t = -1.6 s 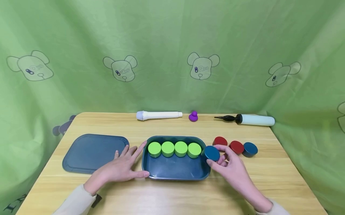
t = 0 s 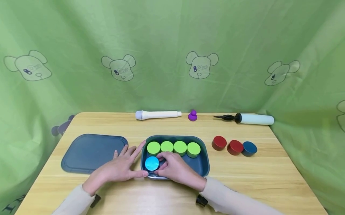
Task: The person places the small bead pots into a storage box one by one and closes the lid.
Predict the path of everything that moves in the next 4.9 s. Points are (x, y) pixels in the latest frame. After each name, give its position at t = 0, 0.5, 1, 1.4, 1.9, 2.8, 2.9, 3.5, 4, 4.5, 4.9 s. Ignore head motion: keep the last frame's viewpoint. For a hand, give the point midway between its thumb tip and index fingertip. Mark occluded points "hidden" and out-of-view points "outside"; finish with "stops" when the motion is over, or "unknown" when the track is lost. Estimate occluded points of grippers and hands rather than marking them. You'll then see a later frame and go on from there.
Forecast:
right hand: (164, 164) (165, 162) (168, 159) (174, 156) (188, 152) (219, 145) (223, 144) (244, 139) (251, 139) (255, 143) (255, 145)

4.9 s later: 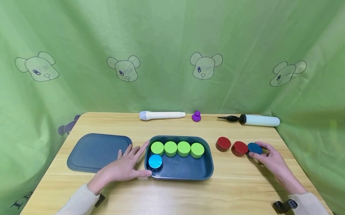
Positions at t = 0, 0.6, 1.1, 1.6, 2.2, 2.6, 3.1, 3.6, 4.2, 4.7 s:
blue bead pot: (254, 150) (258, 149) (255, 145) (248, 144) (228, 146) (214, 147) (196, 152) (181, 156) (173, 161) (169, 161)
right hand: (260, 147) (263, 146) (260, 142) (252, 141) (234, 143) (220, 146) (202, 151) (188, 155) (181, 160) (181, 161)

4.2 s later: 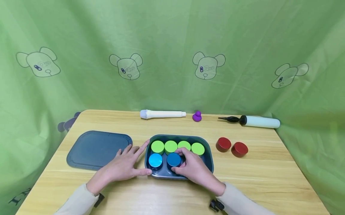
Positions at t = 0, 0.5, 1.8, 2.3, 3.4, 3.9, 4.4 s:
right hand: (181, 160) (181, 161) (196, 154) (215, 149) (250, 145) (248, 147) (250, 144)

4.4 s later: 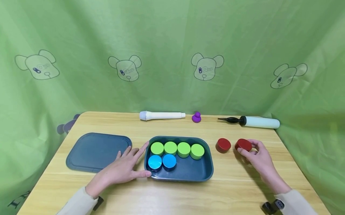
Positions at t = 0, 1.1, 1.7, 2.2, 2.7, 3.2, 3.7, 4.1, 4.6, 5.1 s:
red bead pot: (243, 146) (225, 147) (206, 150) (194, 155) (185, 162) stops
right hand: (250, 144) (231, 145) (213, 150) (201, 155) (192, 163) (192, 164) (193, 163) (197, 161) (206, 157) (217, 149)

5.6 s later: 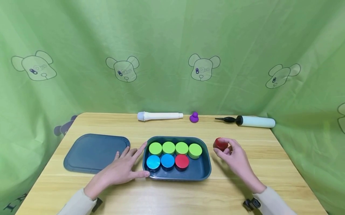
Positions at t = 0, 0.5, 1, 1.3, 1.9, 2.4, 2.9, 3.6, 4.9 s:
red bead pot: (220, 145) (221, 145) (221, 145) (220, 145) (221, 145) (220, 145) (215, 148) (202, 158) (196, 163)
right hand: (224, 145) (228, 142) (229, 144) (228, 144) (229, 143) (228, 143) (221, 146) (208, 156) (204, 165)

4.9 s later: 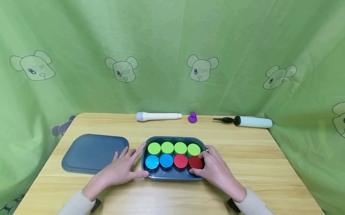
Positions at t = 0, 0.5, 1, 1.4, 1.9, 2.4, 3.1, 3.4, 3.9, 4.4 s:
right hand: (203, 164) (203, 161) (206, 156) stops

